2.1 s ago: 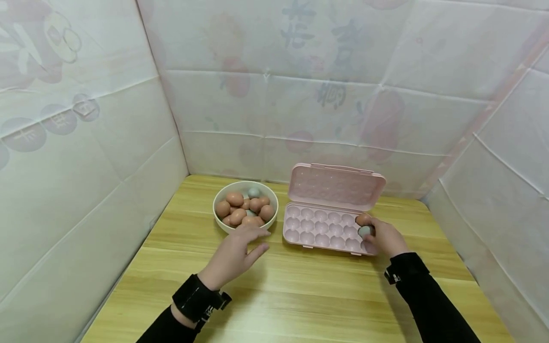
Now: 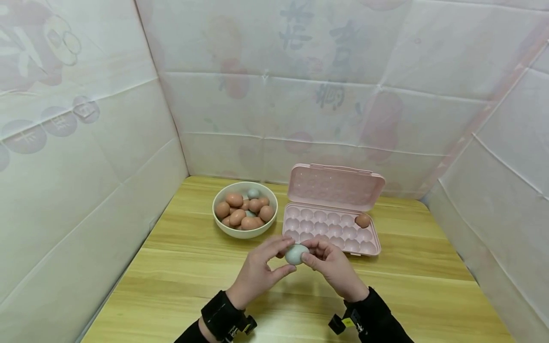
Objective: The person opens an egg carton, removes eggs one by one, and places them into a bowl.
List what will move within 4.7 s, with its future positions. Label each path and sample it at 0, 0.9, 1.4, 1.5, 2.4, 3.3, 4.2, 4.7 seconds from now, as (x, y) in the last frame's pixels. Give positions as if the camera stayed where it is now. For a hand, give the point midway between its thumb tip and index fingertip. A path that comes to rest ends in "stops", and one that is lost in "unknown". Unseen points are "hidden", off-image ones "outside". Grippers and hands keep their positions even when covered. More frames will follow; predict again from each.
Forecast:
pale blue-green egg: (297, 254) (292, 258) (276, 245) (271, 241) (244, 205) (255, 206) stops
left hand: (291, 259) (291, 264) (274, 250) (269, 245) (242, 205) (253, 208) (247, 211) (248, 211)
right hand: (298, 255) (293, 257) (300, 257) (302, 257) (324, 257) (343, 248) (347, 246) (348, 246)

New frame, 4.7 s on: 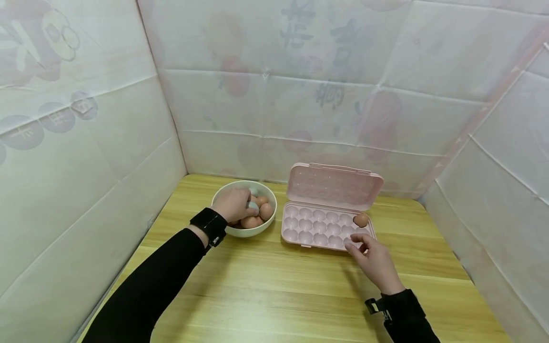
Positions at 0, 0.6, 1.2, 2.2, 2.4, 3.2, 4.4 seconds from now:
left hand: (248, 210) (264, 220) (276, 247) (277, 268) (277, 268) (279, 274) (280, 275)
right hand: (347, 245) (356, 234) (364, 222) (360, 220) stops

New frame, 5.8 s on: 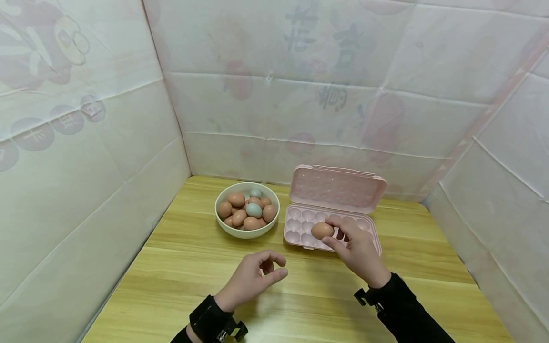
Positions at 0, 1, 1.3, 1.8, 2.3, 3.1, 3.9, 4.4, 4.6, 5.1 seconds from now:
brown egg: (323, 231) (296, 252) (288, 259) (287, 262) (288, 262) (285, 262) (278, 265) (256, 261) (243, 252) (231, 204)
left hand: (283, 271) (278, 255) (280, 254) (283, 258) (285, 261) (283, 260) (278, 263) (258, 263) (244, 254) (229, 205)
right hand: (323, 235) (296, 256) (286, 264) (284, 267) (286, 268) (287, 267) (294, 271) (304, 269) (311, 268) (329, 255)

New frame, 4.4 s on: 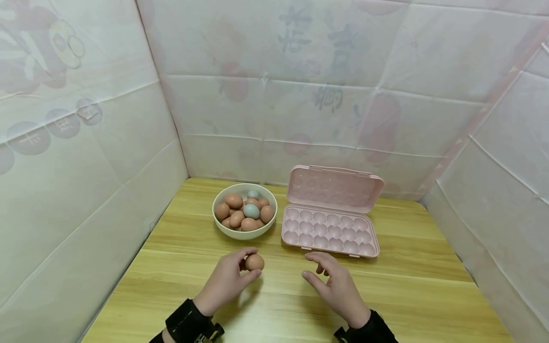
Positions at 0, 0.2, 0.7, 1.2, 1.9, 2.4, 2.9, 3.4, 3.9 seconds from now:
brown egg: (254, 262) (241, 253) (227, 205) (234, 199) (237, 201) stops
left hand: (255, 264) (241, 254) (226, 206) (232, 198) (236, 202) (236, 202) (236, 203) (235, 203) (233, 212)
right hand: (302, 269) (309, 268) (326, 255) (334, 249) (341, 247) (341, 248) (340, 249) stops

